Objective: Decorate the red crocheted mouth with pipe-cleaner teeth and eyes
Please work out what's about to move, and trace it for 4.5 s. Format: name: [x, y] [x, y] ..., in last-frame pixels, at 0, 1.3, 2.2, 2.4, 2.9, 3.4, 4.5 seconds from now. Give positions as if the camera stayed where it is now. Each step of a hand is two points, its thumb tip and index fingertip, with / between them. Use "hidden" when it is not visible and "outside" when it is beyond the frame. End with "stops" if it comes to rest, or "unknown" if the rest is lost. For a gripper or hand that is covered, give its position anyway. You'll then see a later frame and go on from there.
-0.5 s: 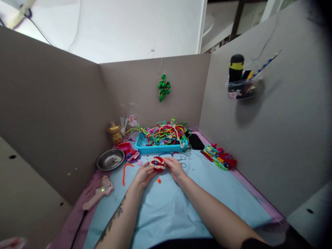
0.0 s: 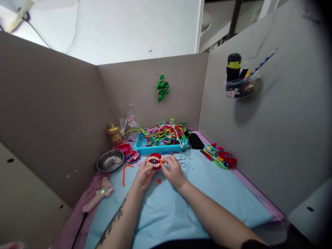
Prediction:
small orange pipe-cleaner coil: [159, 182] [159, 182] [159, 182] [159, 182] [159, 182] [159, 182] [158, 172]
small orange pipe-cleaner coil: [161, 163] [159, 163] [156, 162] [157, 164] [154, 168] stops
left hand: [155, 165]/[154, 158] [154, 166]/[155, 158] [152, 163]/[156, 157] [154, 166]/[156, 159] [150, 170]/[148, 162] unknown
right hand: [163, 164]/[161, 162] [162, 163]/[160, 162] [167, 159]/[168, 157] [166, 160]/[166, 158] [165, 160]/[165, 160] [164, 172]/[163, 173] [158, 173]/[160, 175]

